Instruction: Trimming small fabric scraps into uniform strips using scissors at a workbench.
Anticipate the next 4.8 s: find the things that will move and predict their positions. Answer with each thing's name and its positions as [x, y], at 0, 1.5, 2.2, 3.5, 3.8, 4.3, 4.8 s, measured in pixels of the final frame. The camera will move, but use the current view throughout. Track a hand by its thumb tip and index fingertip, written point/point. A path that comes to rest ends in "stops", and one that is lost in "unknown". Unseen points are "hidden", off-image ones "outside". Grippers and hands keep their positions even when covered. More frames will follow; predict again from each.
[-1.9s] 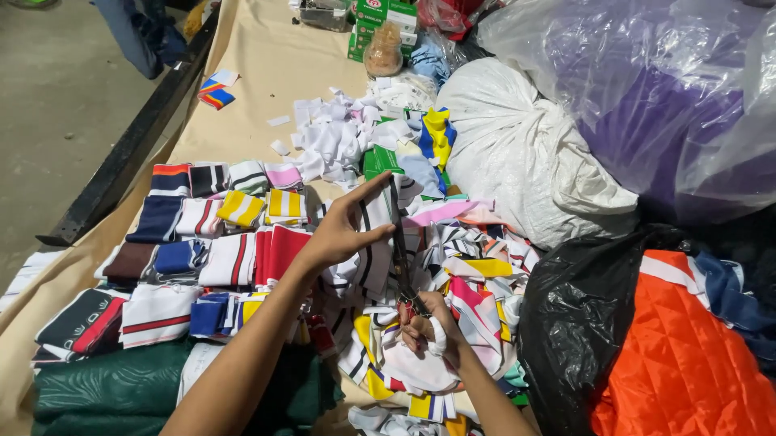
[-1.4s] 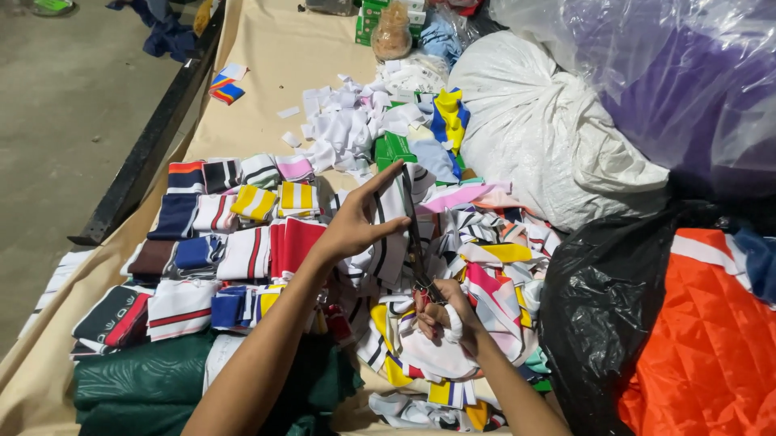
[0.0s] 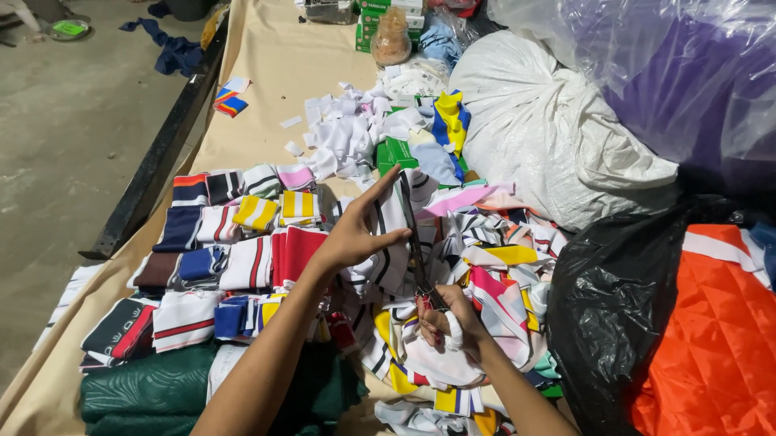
left hand: [408, 237]/[397, 165] [408, 228]/[395, 165] [409, 234]/[396, 165] [401, 212]/[391, 163] [404, 218]/[396, 167] [408, 226]/[399, 170] [407, 227]/[396, 168]

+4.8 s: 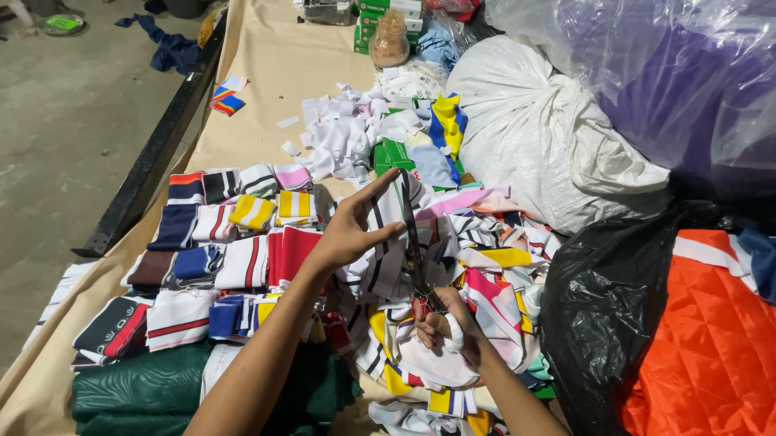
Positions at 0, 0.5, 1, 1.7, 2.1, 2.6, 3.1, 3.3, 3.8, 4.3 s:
left hand: [404, 229]/[394, 169] [405, 233]/[395, 170] [403, 233]/[394, 168] [402, 226]/[389, 163] [406, 233]/[391, 167] [407, 237]/[393, 166] [407, 235]/[393, 166] [397, 215]/[390, 167] [405, 229]/[394, 170] [405, 231]/[393, 169]

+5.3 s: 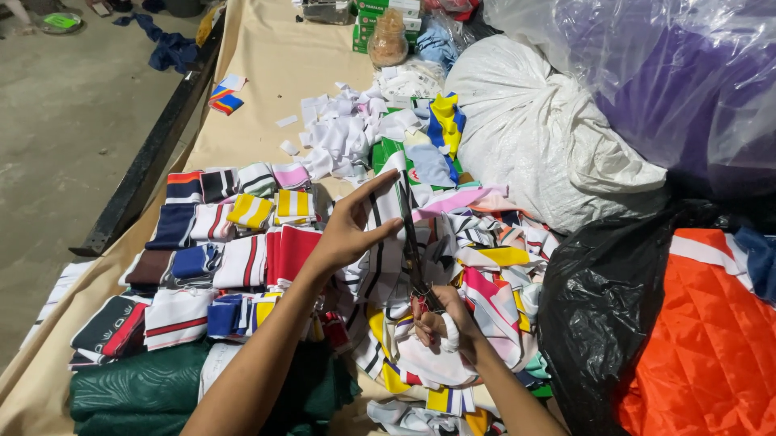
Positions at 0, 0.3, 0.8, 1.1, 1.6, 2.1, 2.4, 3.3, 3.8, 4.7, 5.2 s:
left hand: [402, 224]/[393, 171] [404, 225]/[392, 169] [404, 232]/[392, 170] [397, 210]/[380, 167] [398, 212]/[388, 170] [404, 220]/[390, 169] [403, 220]/[388, 169] [395, 203]/[378, 211] [390, 207]/[372, 188] [401, 207]/[386, 229] [398, 209]/[392, 240]
right hand: [415, 320]/[413, 318] [416, 312]/[414, 318] [415, 315]/[413, 317] [416, 313]/[412, 314] [417, 316]/[411, 315] [421, 312]/[410, 314] [418, 312]/[411, 316] [408, 315]/[413, 325] [408, 312]/[412, 321] [424, 317]/[411, 315] [404, 315]/[402, 303]

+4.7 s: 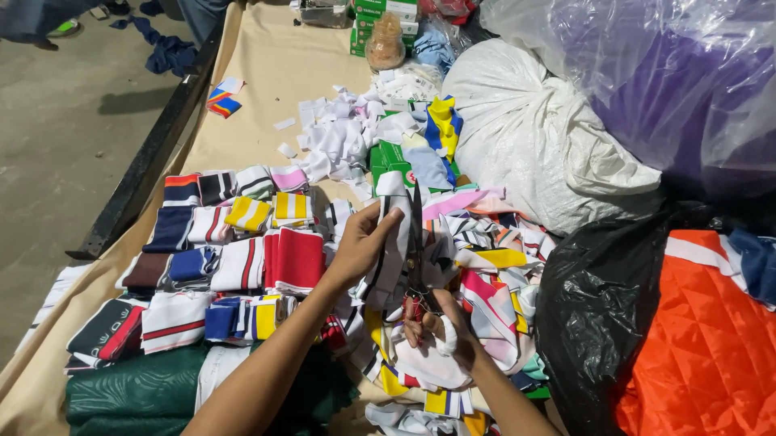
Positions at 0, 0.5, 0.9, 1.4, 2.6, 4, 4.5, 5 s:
right hand: [421, 320]/[409, 318] [402, 317]/[400, 306] [407, 317]/[400, 320] [415, 314]/[404, 317] [413, 318]/[410, 325] [412, 316]/[413, 324] [411, 307]/[409, 320] [408, 308]/[417, 325]

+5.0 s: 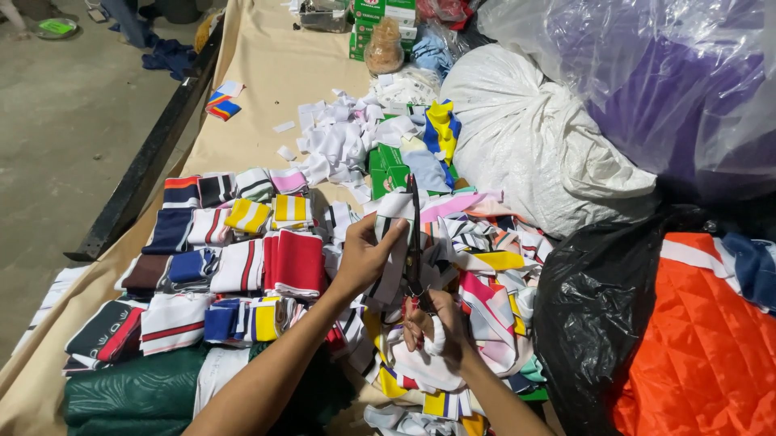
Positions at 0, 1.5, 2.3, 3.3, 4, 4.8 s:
large black scissors with red and white wrapped handles: [413, 262] [456, 238] [446, 237] [454, 253] stops
white fabric strip with dark stripes: [393, 248] [409, 253] [392, 241] [412, 262] [411, 258] [422, 245]
left hand: [403, 221]/[381, 244] [410, 288]/[412, 264] [385, 204]/[393, 226] [385, 194]/[404, 235] [386, 223]/[386, 207] [415, 254]/[399, 211]
right hand: [408, 311]/[416, 327] [433, 270]/[436, 271] [463, 255]/[465, 258] [450, 263]/[438, 274] [431, 272]/[425, 262] [427, 265]/[443, 247]

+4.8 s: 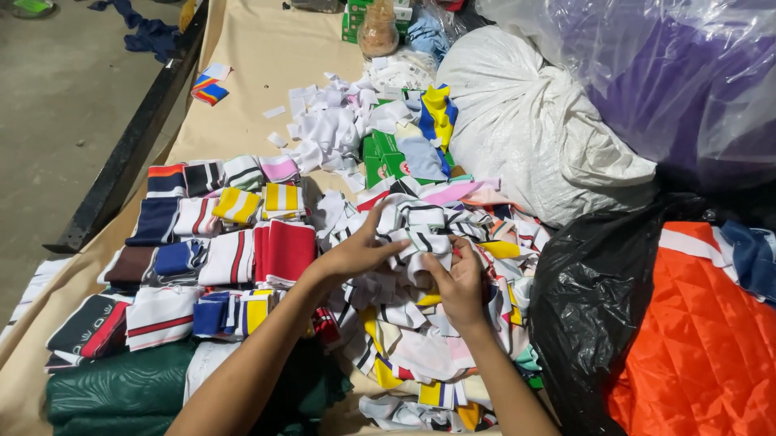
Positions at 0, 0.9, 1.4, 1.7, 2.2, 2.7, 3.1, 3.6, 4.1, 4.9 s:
large black scissors with red and white wrapped handles: [453, 248] [453, 248] [453, 248] [453, 248] [449, 229] [444, 233] [446, 232] [451, 235] [423, 253] [414, 268]
white fabric strip with dark stripes: [418, 236] [417, 230] [387, 201] [398, 207] [406, 228] [394, 236] [402, 241] [404, 234] [392, 230] [382, 220]
left hand: [410, 246]/[395, 201] [414, 240]/[422, 227] [377, 195]/[371, 162] [396, 225]/[398, 194] [403, 239]/[411, 212] [418, 270]/[427, 261] [392, 235]/[400, 227] [396, 214]/[408, 202] [391, 215]/[403, 205] [376, 204]/[380, 186]
right hand: [423, 256]/[439, 238] [443, 250]/[440, 236] [449, 280]/[463, 264] [446, 275]/[467, 260] [456, 261]/[453, 267] [450, 265]/[440, 255] [466, 261]/[451, 252] [493, 280]/[436, 270] [438, 294]/[416, 294] [428, 317]/[422, 307]

